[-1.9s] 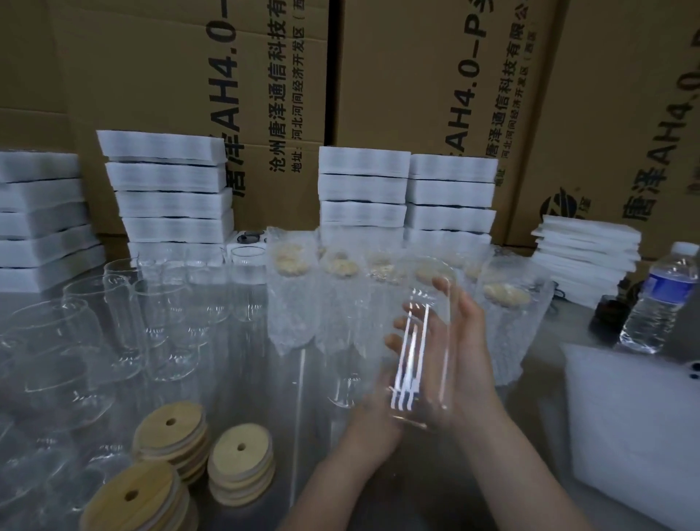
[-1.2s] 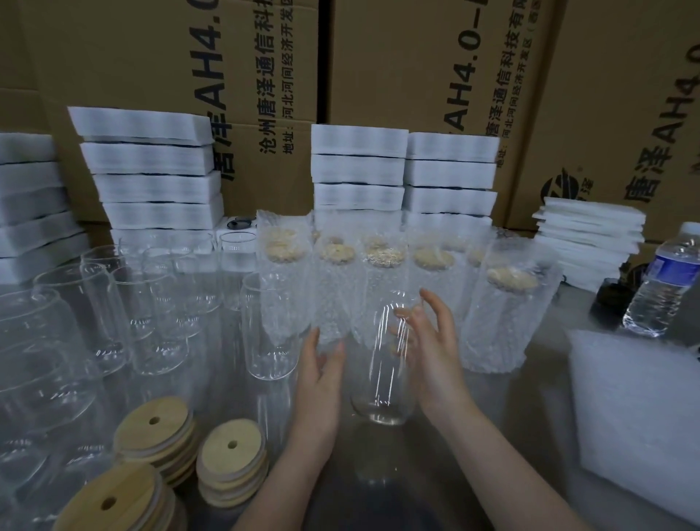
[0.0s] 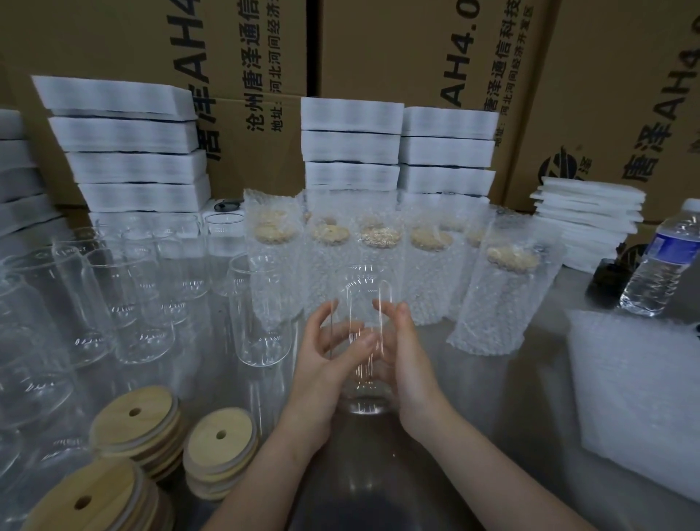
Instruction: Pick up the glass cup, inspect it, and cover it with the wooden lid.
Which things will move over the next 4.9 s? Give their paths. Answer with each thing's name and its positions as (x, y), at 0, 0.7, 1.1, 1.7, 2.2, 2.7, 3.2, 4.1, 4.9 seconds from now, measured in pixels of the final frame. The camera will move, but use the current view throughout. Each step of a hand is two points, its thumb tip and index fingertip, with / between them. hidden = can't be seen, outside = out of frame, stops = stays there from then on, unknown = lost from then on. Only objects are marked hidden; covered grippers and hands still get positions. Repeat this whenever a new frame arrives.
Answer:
clear glass cup: (366, 342) (374, 343) (375, 353) (377, 351) (374, 352) (378, 351) (382, 352) (382, 354) (368, 349)
left hand: (376, 345)/(346, 301) (398, 351)/(356, 302) (381, 346)/(366, 309) (395, 350)/(361, 309) (370, 341)/(358, 309) (348, 326)/(349, 306) (389, 357)/(361, 308) (415, 382)/(371, 302) (394, 375)/(370, 303)
right hand: (395, 301)/(367, 302) (395, 313)/(379, 299) (411, 308)/(366, 315) (402, 300)/(375, 310) (417, 304)/(378, 317) (415, 299)/(375, 314) (421, 296)/(387, 303) (421, 287)/(377, 302) (405, 297)/(387, 307)

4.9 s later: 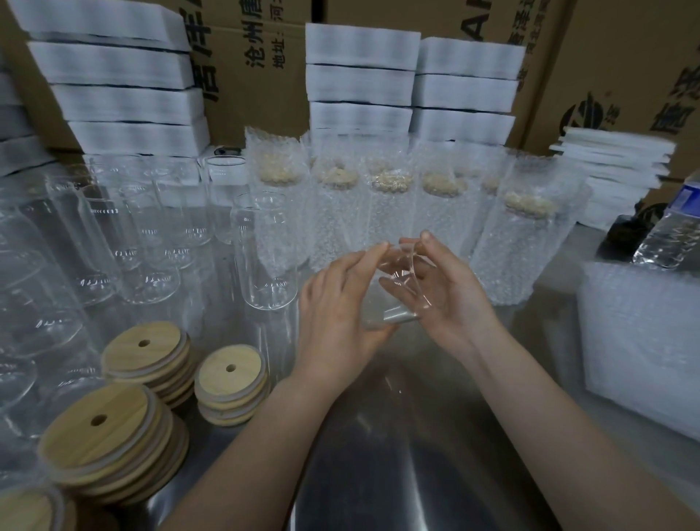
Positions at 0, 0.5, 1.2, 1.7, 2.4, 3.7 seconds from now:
clear glass cup: (377, 290) (373, 284) (380, 279) (355, 288) (365, 299) (363, 295)
left hand: (403, 317)/(380, 243) (387, 313)/(358, 238) (395, 316)/(359, 238) (352, 251)/(349, 265) (349, 252)/(385, 268) (335, 253)/(390, 274)
right hand: (418, 236)/(398, 247) (386, 276)/(380, 236) (419, 241)/(399, 234) (389, 269)/(380, 252) (343, 315)/(351, 257) (354, 296)/(371, 261)

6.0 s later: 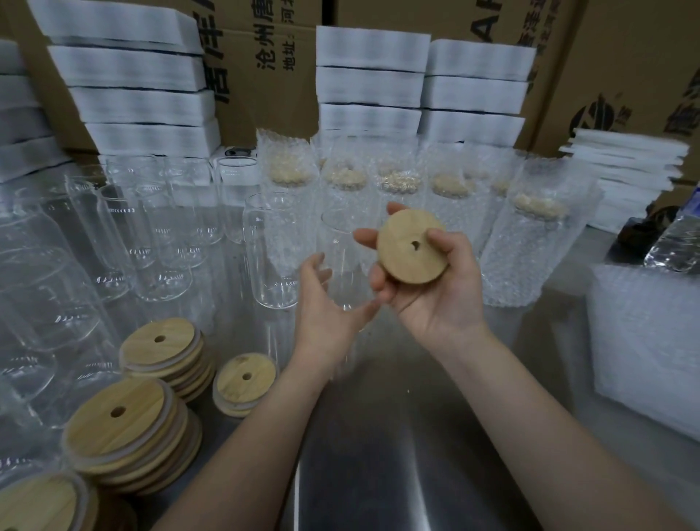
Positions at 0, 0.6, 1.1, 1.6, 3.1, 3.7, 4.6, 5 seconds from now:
clear glass cup: (350, 268) (336, 267) (335, 267) (337, 265) (343, 267) (342, 267) (358, 269) (371, 275)
round wooden lid: (413, 246) (428, 269) (410, 264) (420, 275) (412, 275) (404, 267) (433, 241) (422, 247)
left hand: (371, 300)/(321, 254) (367, 295)/(309, 249) (365, 293)/(307, 249) (365, 293)/(307, 248) (373, 296)/(317, 248) (373, 296)/(316, 250) (371, 309)/(329, 242) (359, 313)/(347, 237)
right hand: (420, 230)/(382, 214) (398, 262)/(406, 244) (401, 264)/(385, 258) (414, 244)/(394, 254) (406, 247)/(406, 257) (397, 267)/(403, 244) (447, 223)/(443, 201) (409, 239)/(410, 206)

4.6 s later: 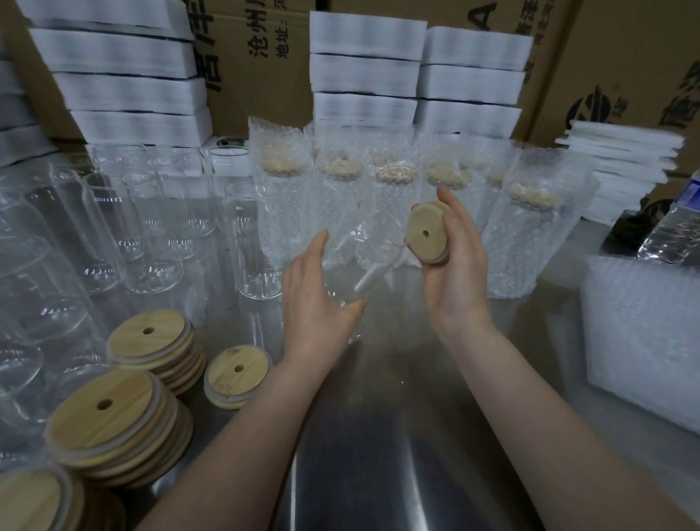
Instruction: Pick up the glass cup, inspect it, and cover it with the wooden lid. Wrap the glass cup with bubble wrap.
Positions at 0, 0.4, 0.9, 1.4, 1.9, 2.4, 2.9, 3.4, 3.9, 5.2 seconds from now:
clear glass cup: (352, 261) (365, 267) (364, 266) (359, 264) (347, 247) (341, 249) (335, 252) (327, 255) stops
round wooden lid: (428, 232) (417, 238) (411, 233) (400, 232) (361, 197) (351, 198) (340, 199) (328, 200) stops
bubble wrap bag: (646, 334) (646, 334) (646, 334) (646, 334) (646, 334) (588, 313) (535, 294) (487, 277) (419, 278) (418, 288)
left hand: (365, 300)/(323, 233) (353, 305)/(340, 228) (352, 305)/(340, 230) (347, 305)/(337, 228) (372, 282)/(309, 229) unknown
right hand: (442, 213)/(438, 190) (403, 230)/(405, 196) (406, 231)/(402, 195) (398, 234)/(393, 196) (555, 215)/(532, 202) unknown

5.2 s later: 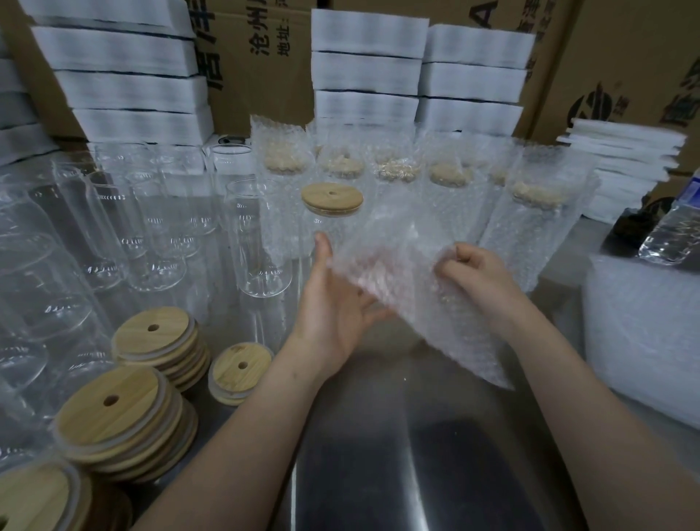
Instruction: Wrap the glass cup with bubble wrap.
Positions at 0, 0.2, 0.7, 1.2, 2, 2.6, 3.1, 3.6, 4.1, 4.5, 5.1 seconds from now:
clear glass cup: (330, 252) (330, 252) (330, 252) (330, 252) (330, 252) (326, 250) (372, 214) (403, 246) (423, 235) stops
round wooden lid: (331, 197) (331, 197) (331, 197) (331, 197) (331, 197) (329, 197) (437, 159) (445, 176) (481, 186) (485, 190) (479, 192)
bubble wrap bag: (421, 285) (459, 263) (420, 266) (410, 302) (403, 286) (417, 285) (398, 294) (404, 295) (405, 289) (403, 290) (403, 295)
left hand: (325, 231)/(396, 243) (413, 280)/(413, 271) (405, 317)/(396, 289) (386, 277)/(376, 298) (356, 314)/(376, 280) (376, 292)/(387, 303) (368, 276)/(379, 290) (348, 261)/(357, 275) (372, 285)/(362, 257) (373, 292)/(359, 245) (388, 295)/(350, 240)
right hand: (438, 270)/(433, 271) (467, 253)/(472, 257) (444, 264)/(466, 244) (366, 304)/(368, 284) (443, 262)/(413, 254) (296, 251)/(346, 170) (383, 187)/(424, 160) (421, 203)/(432, 181) (438, 198)/(486, 181) (436, 199)/(492, 192) (427, 201)/(489, 190)

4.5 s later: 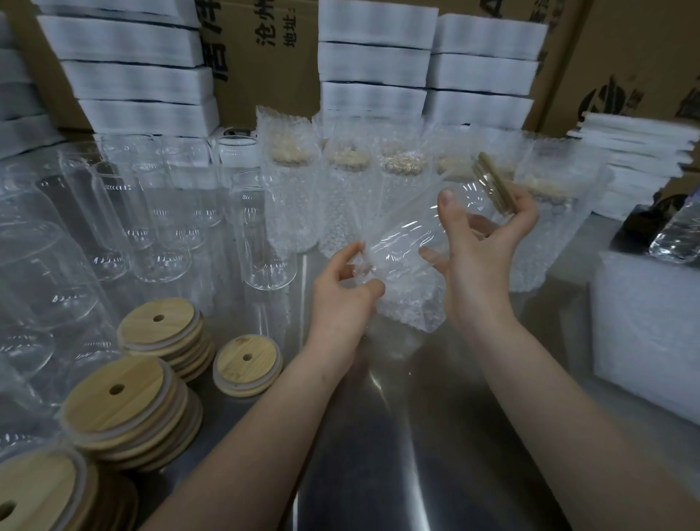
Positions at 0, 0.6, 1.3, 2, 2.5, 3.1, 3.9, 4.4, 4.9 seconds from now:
clear glass cup: (432, 228) (431, 232) (439, 231) (442, 233) (436, 235) (424, 243) (418, 244) (398, 258) (393, 264)
round wooden lid: (495, 183) (490, 185) (491, 182) (499, 183) (481, 175) (452, 184) (443, 180) (406, 197) (403, 207)
bubble wrap bag: (410, 285) (410, 289) (415, 312) (421, 325) (411, 338) (403, 310) (401, 286) (395, 277) (394, 263)
left hand: (379, 286)/(366, 239) (395, 290)/(357, 234) (419, 281)/(388, 249) (418, 294)/(396, 261) (411, 268)/(377, 227) (423, 287)/(378, 224) (415, 311)/(384, 260) (412, 289)/(368, 240) (409, 295)/(363, 234)
right hand: (445, 192)/(503, 185) (436, 194)/(500, 183) (443, 198)/(497, 180) (457, 195)/(507, 181) (434, 198)/(488, 173) (413, 209)/(454, 179) (404, 213)/(450, 171) (378, 238)/(408, 190) (476, 197)/(467, 157)

